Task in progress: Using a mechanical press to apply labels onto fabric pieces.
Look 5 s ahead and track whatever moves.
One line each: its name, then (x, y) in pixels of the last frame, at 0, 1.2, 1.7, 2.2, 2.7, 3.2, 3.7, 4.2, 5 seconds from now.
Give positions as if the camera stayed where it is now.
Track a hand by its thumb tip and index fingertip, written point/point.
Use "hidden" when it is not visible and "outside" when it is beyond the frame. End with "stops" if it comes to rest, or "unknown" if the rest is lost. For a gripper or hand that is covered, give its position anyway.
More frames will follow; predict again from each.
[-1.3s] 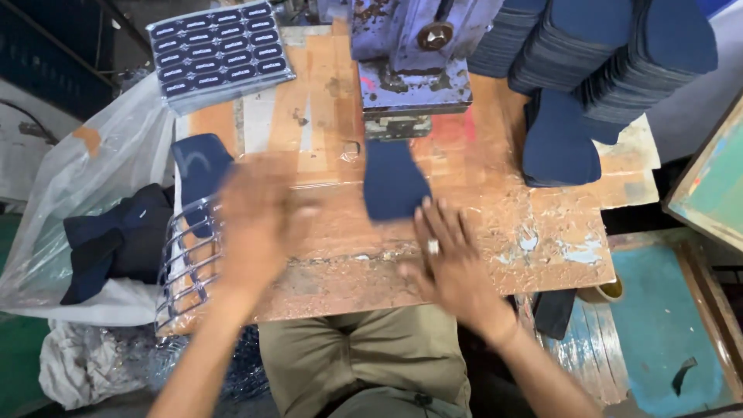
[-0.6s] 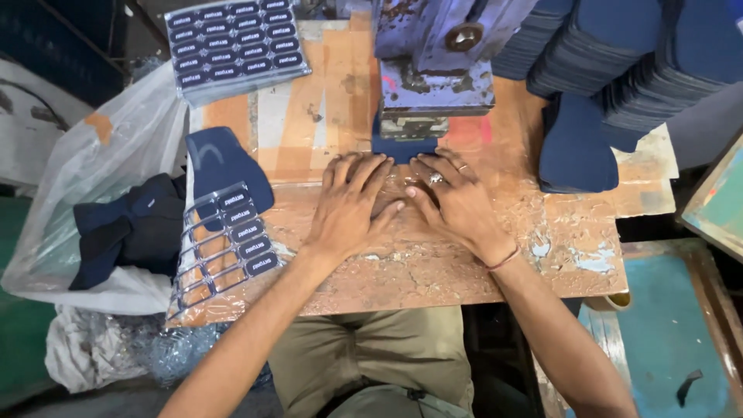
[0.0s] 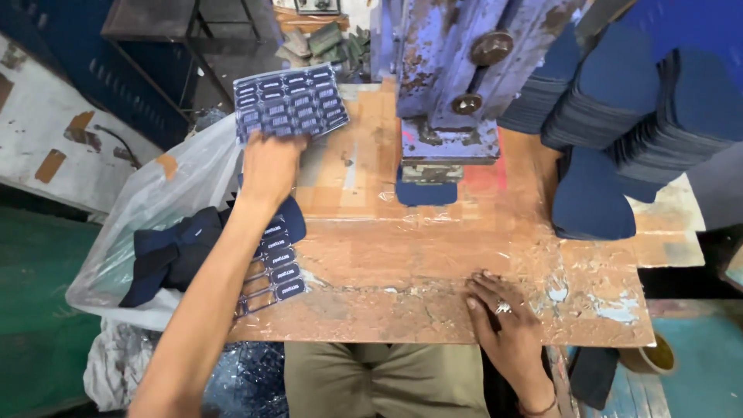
navy fabric piece: (426, 188) (426, 188) (426, 188) (426, 188) (426, 188) (426, 188) (426, 188) (426, 188) (405, 178)
navy fabric piece with chalk mark: (289, 218) (289, 218) (289, 218) (289, 218) (253, 193) (377, 240) (389, 249) (175, 240) hidden
mostly used label sheet: (265, 269) (265, 269) (265, 269) (265, 269) (256, 265) (368, 304) (374, 320) (528, 288) (552, 300)
full navy label sheet: (290, 102) (457, 210) (463, 208) (466, 208) (467, 203) (467, 203) (467, 203) (467, 203) (457, 214)
left hand: (299, 148)/(303, 137) (402, 232)/(396, 192) (413, 245)/(403, 201) (415, 246)/(407, 202) (270, 216)/(228, 190) (385, 254)/(384, 248) (394, 250)/(386, 238) (184, 243)/(162, 247) (398, 201)/(390, 182)
right hand: (470, 299)/(472, 283) (491, 215)/(499, 207) (495, 216)/(501, 212) (497, 216)/(504, 211) (515, 263)/(525, 242) (401, 275)/(402, 252) (436, 327)/(438, 320) (589, 261)/(602, 248) (579, 244)/(593, 210)

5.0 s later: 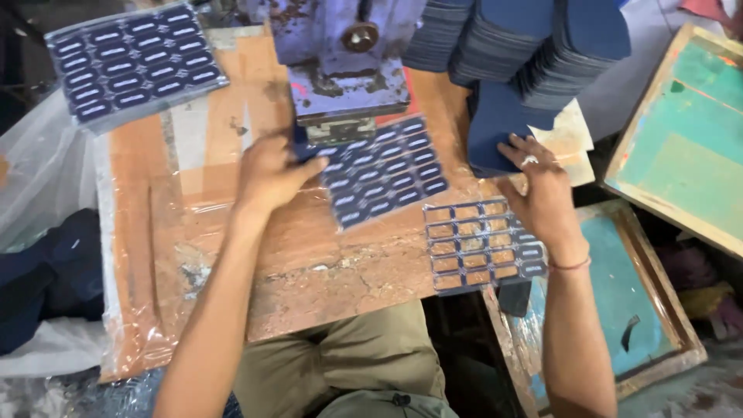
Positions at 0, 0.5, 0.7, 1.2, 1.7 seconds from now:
navy fabric piece: (311, 142) (100, 226) (90, 225) stops
mostly used label sheet: (483, 244) (483, 244) (483, 244) (483, 244) (532, 251)
full navy label sheet: (383, 172) (195, 271) (181, 268) stops
navy fabric piece: (502, 130) (408, 184) (352, 190) (341, 143) (340, 149)
left hand: (319, 167)/(307, 147) (115, 277)/(69, 260) (225, 230)/(159, 187) (337, 203)/(323, 163) (338, 205)/(322, 164)
right hand: (502, 182)/(511, 146) (435, 256)/(424, 240) (360, 283)/(368, 226) (349, 196)/(352, 164) (581, 262)/(584, 257)

